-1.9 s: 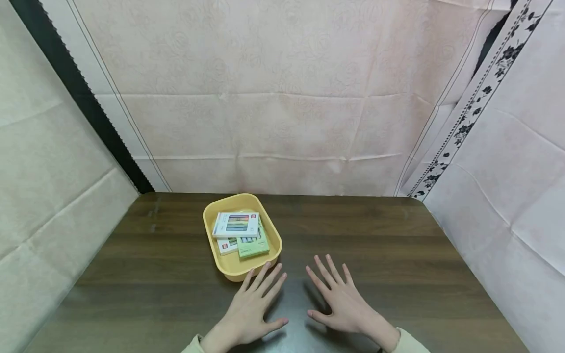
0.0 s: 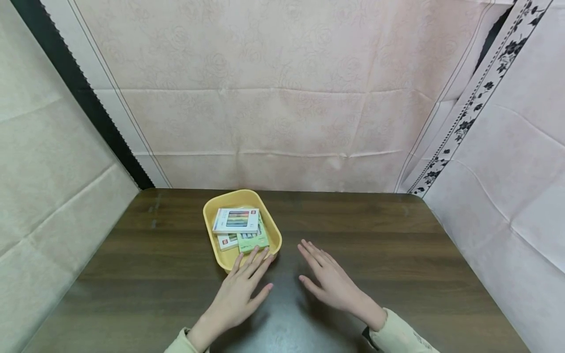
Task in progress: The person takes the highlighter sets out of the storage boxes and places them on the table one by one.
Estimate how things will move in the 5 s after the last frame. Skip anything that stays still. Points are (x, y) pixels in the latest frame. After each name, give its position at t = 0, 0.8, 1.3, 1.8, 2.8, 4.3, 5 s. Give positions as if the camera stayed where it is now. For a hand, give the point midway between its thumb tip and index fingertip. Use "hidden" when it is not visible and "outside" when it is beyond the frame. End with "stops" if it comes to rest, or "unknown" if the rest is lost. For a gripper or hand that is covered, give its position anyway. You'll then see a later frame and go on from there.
left hand: (271, 269) (251, 252) (236, 242) (227, 230) (223, 217) (219, 211) (222, 207)
right hand: (297, 261) (292, 249) (286, 243) (279, 241) (271, 236) (258, 227) (255, 224)

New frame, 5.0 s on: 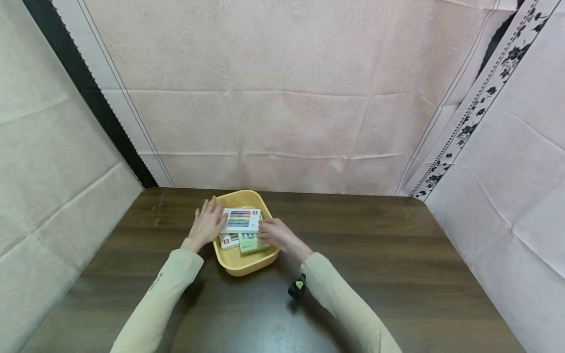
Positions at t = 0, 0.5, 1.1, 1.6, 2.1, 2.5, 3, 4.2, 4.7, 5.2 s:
right hand: (257, 224) (255, 223) (255, 223) (256, 225) (253, 227) (251, 230) (249, 234) (249, 235) (248, 232) (252, 227)

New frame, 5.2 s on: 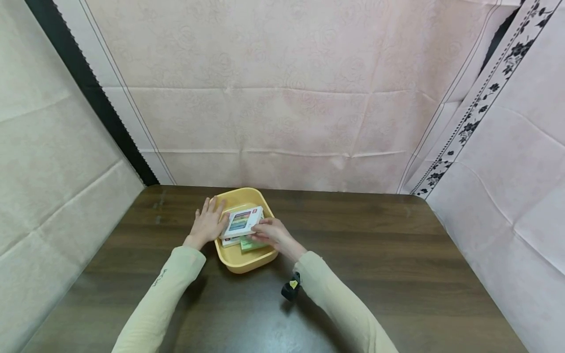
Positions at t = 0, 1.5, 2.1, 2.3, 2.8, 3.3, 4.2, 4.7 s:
white highlighter box: (242, 222) (246, 220) (248, 218) (250, 219) (254, 222) (258, 222) (269, 223) (277, 224)
right hand: (253, 225) (263, 214) (267, 211) (269, 210) (273, 208) (277, 206) (288, 205) (294, 204)

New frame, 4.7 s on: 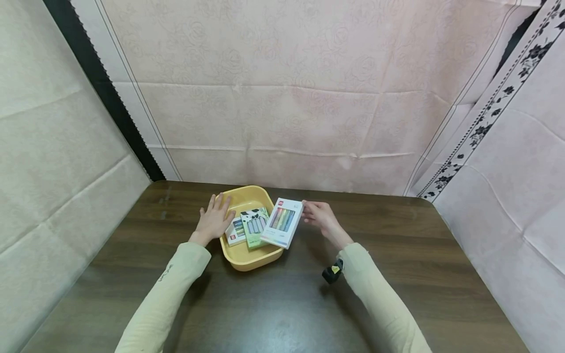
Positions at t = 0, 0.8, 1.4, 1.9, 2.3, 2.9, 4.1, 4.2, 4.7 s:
white highlighter box: (282, 223) (291, 223) (300, 224) (306, 228) (307, 233) (307, 240) stops
right hand: (300, 203) (309, 204) (316, 204) (319, 207) (320, 210) (317, 217) (316, 221) stops

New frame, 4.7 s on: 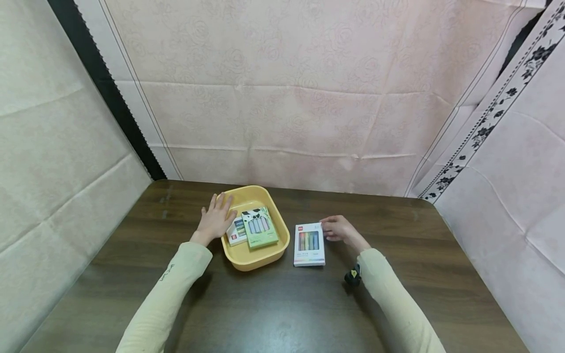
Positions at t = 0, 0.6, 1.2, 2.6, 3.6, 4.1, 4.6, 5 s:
right hand: (319, 224) (320, 225) (322, 224) (322, 224) (315, 222) (308, 220) (300, 220) (295, 220)

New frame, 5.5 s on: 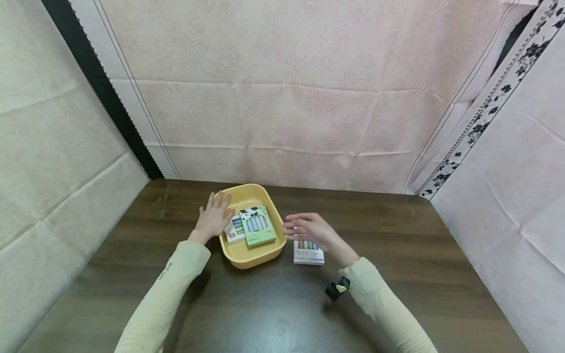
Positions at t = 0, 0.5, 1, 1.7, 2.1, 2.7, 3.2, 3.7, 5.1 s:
right hand: (286, 220) (279, 222) (272, 226) (267, 223) (266, 223) (262, 225) (263, 224) (266, 224) (261, 227)

